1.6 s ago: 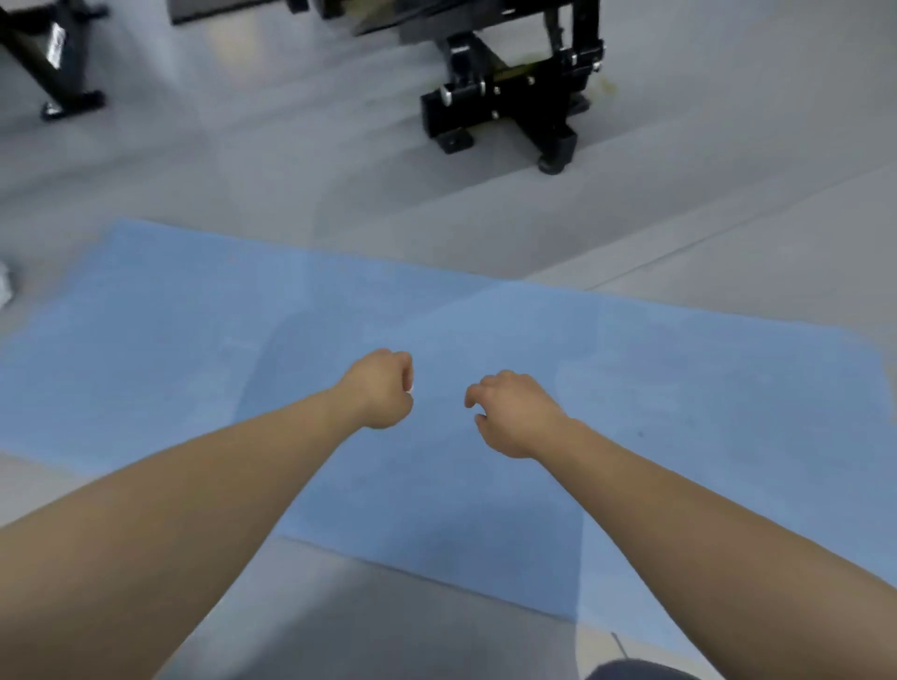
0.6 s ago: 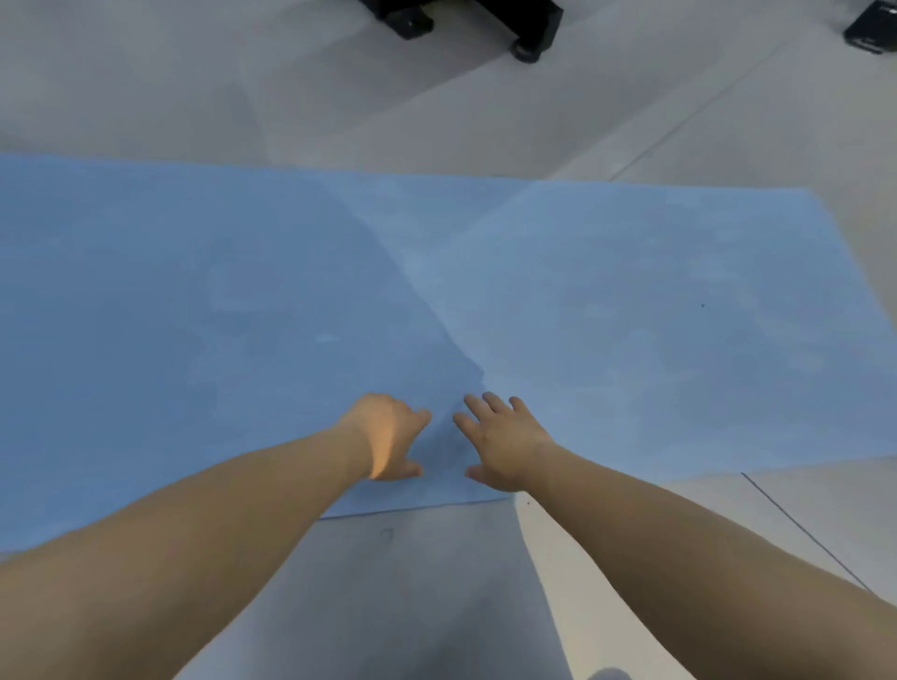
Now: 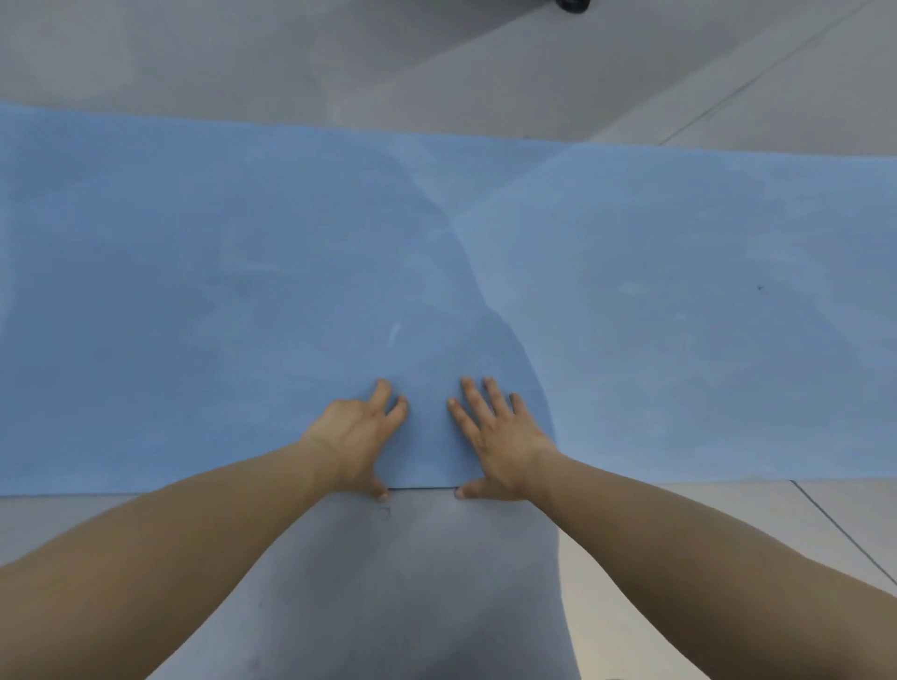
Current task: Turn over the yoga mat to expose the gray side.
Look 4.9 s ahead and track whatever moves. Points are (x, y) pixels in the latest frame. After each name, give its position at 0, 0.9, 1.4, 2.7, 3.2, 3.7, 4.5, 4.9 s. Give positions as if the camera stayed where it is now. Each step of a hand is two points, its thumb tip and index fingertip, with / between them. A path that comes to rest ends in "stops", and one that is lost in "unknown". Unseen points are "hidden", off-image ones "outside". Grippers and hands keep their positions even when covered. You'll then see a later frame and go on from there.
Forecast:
blue and gray yoga mat: (428, 308) (456, 288) (470, 219) hidden (681, 121) (640, 185) (592, 293) (576, 353)
left hand: (390, 492)/(404, 393) (374, 444)/(356, 431) (326, 328)/(352, 323) unknown
right hand: (454, 488)/(454, 396) (473, 436)/(466, 419) (527, 323)/(528, 327) unknown

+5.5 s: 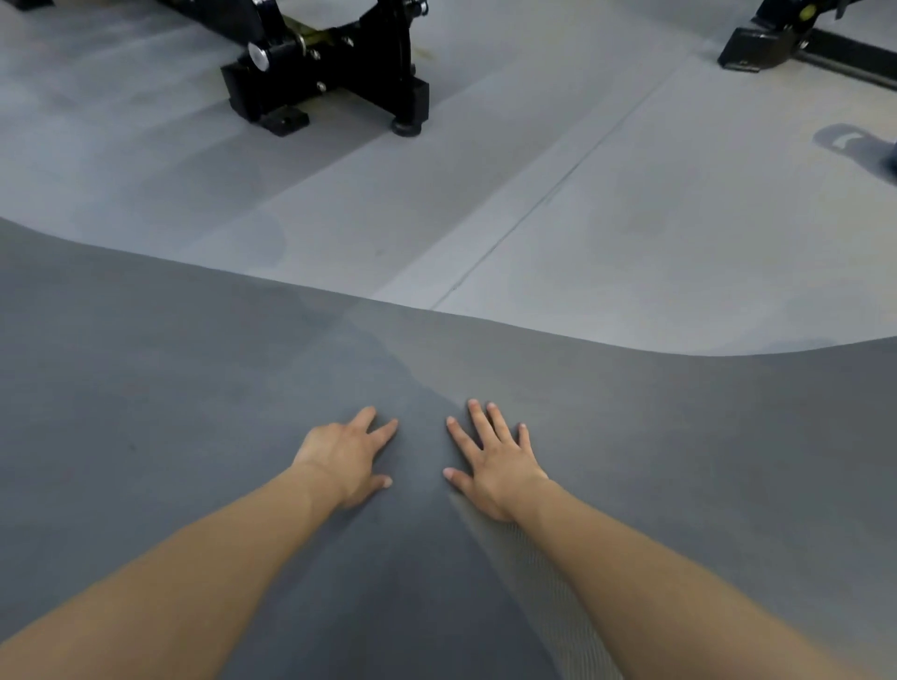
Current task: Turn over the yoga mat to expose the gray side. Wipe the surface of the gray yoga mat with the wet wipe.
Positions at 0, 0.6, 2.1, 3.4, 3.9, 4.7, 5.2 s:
blue and gray yoga mat: (448, 498) (435, 501) (453, 476) (437, 454) stops
white wet wipe: hidden hidden (267, 431) hidden hidden outside outside
left hand: (395, 474)/(395, 413) (387, 526)/(388, 419) (389, 466)/(366, 381) (29, 452)/(75, 452) outside outside outside
right hand: (447, 467)/(452, 417) (451, 487)/(472, 434) (456, 442)/(472, 391) (91, 472)/(92, 452) outside outside outside

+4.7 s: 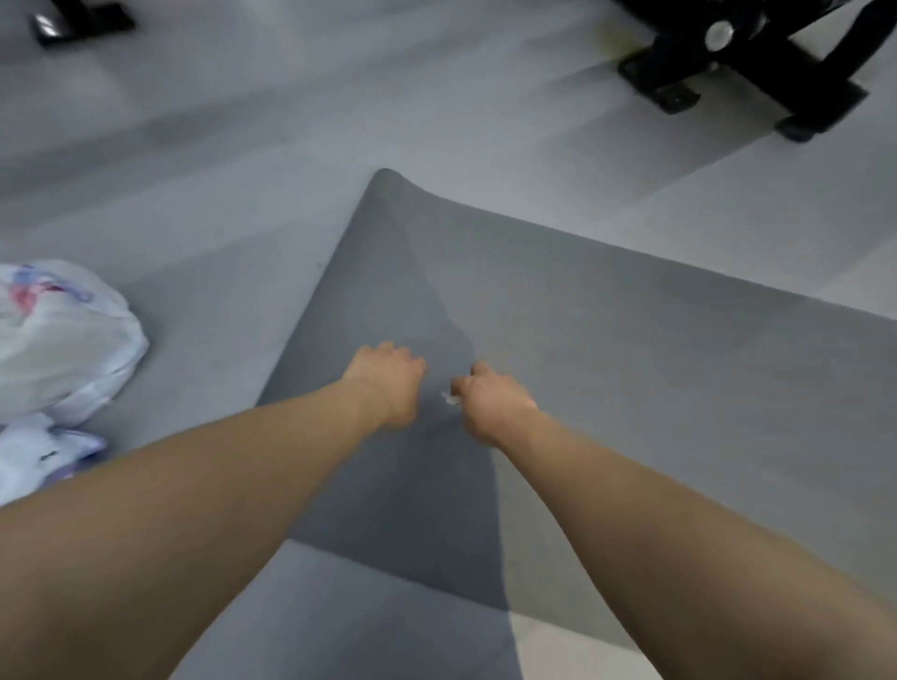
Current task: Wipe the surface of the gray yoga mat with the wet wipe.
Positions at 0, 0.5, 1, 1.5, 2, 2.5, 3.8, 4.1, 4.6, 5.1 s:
blue and gray yoga mat: (701, 456) (701, 456) (545, 368) (471, 334) (446, 306) stops
white wet wipe: (450, 398) (420, 372) (401, 408) (390, 391) (431, 370) (393, 358) (413, 362) (381, 351) (354, 327) (335, 269)
left hand: (412, 393)/(413, 371) (335, 369)/(361, 325) (326, 328)/(312, 291) (311, 352)/(323, 302) (302, 367)/(312, 314) (260, 371)/(261, 315) (280, 363)/(271, 321) (320, 386)/(320, 302) (319, 356)/(335, 303) (307, 343)/(292, 255)
right hand: (473, 406)/(459, 393) (436, 366)/(436, 356) (413, 409)/(413, 398) (398, 395)/(402, 389) (381, 389)/(448, 374) (348, 386)/(414, 356) (378, 388)/(434, 355) (375, 352)/(399, 364) (363, 339)/(366, 332) (356, 277)/(351, 274)

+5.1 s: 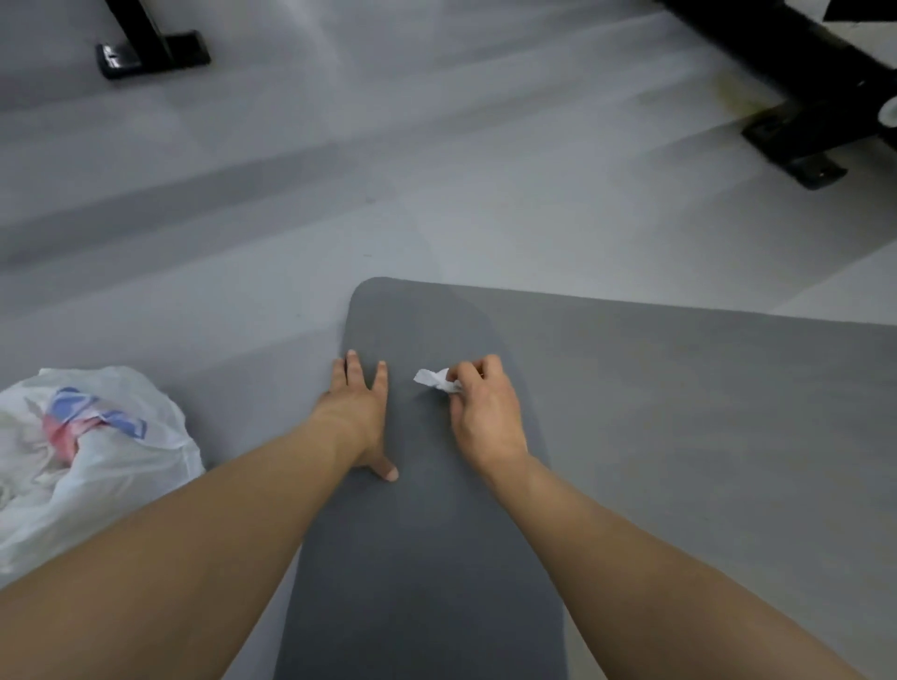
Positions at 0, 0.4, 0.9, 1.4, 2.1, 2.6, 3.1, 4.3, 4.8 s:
white wet wipe: (437, 380) (442, 398) (466, 328) (463, 313) (453, 291) (527, 296) (470, 310) (396, 371) (412, 383)
right hand: (464, 393)/(457, 387) (444, 404)/(449, 402) (479, 338)/(481, 339) (480, 324)/(476, 322) (464, 303)/(465, 303) (540, 309)/(543, 310) (487, 332)/(488, 319) (415, 387)/(409, 380) (430, 408)/(425, 397)

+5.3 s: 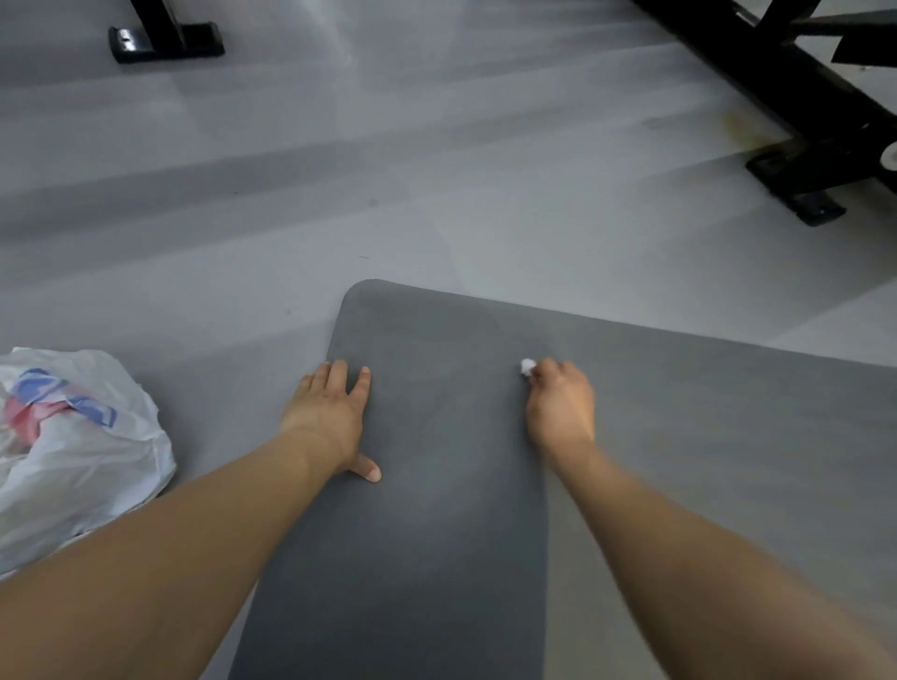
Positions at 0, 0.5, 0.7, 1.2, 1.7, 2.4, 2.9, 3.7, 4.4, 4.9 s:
white wet wipe: (528, 369) (525, 391) (500, 400) (420, 407) (348, 439) (356, 356) (327, 396) (484, 364) (504, 407) (541, 449)
left hand: (386, 471)/(364, 360) (365, 513)/(350, 417) (333, 545)/(330, 437) (329, 557)/(333, 491) (357, 615)/(370, 508) (362, 615)/(373, 507) (364, 614)/(376, 509) (342, 526)/(355, 467) (398, 475)/(427, 396) (381, 482)/(448, 425)
right hand: (543, 380)/(545, 390) (547, 419)/(544, 405) (513, 428)/(513, 421) (449, 436)/(441, 418) (378, 437)/(368, 434) (383, 358)/(376, 357) (357, 395)/(352, 395) (508, 376)/(504, 379) (528, 433)/(520, 424) (563, 480)/(556, 467)

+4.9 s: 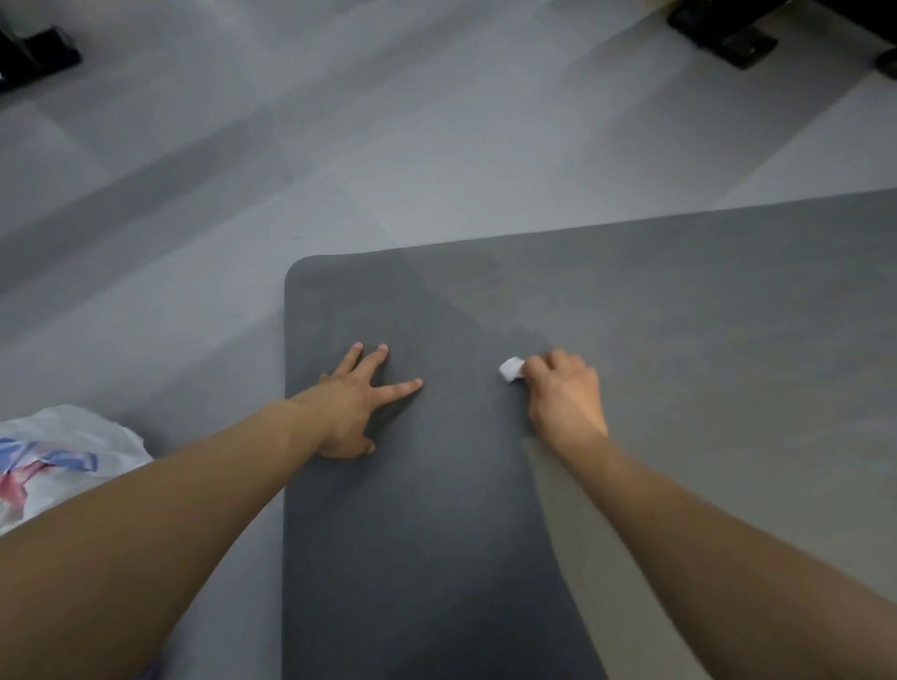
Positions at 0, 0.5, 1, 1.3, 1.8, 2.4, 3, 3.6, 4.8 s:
white wet wipe: (513, 369) (351, 503) (371, 514) (475, 480) (345, 585) (350, 597) (332, 656) outside outside
left hand: (373, 443)/(419, 374) (366, 444)/(417, 378) (370, 440)/(399, 400) (389, 484)/(396, 403) (389, 496)/(396, 408) (361, 557)/(405, 487) (334, 563)/(403, 495) (366, 598)/(402, 500) (381, 636)/(419, 539)
right hand: (541, 390)/(531, 380) (383, 530)/(367, 518) (387, 557)/(380, 533) (494, 526)/(492, 497) (376, 619)/(367, 591) (363, 646)/(353, 618) outside outside outside

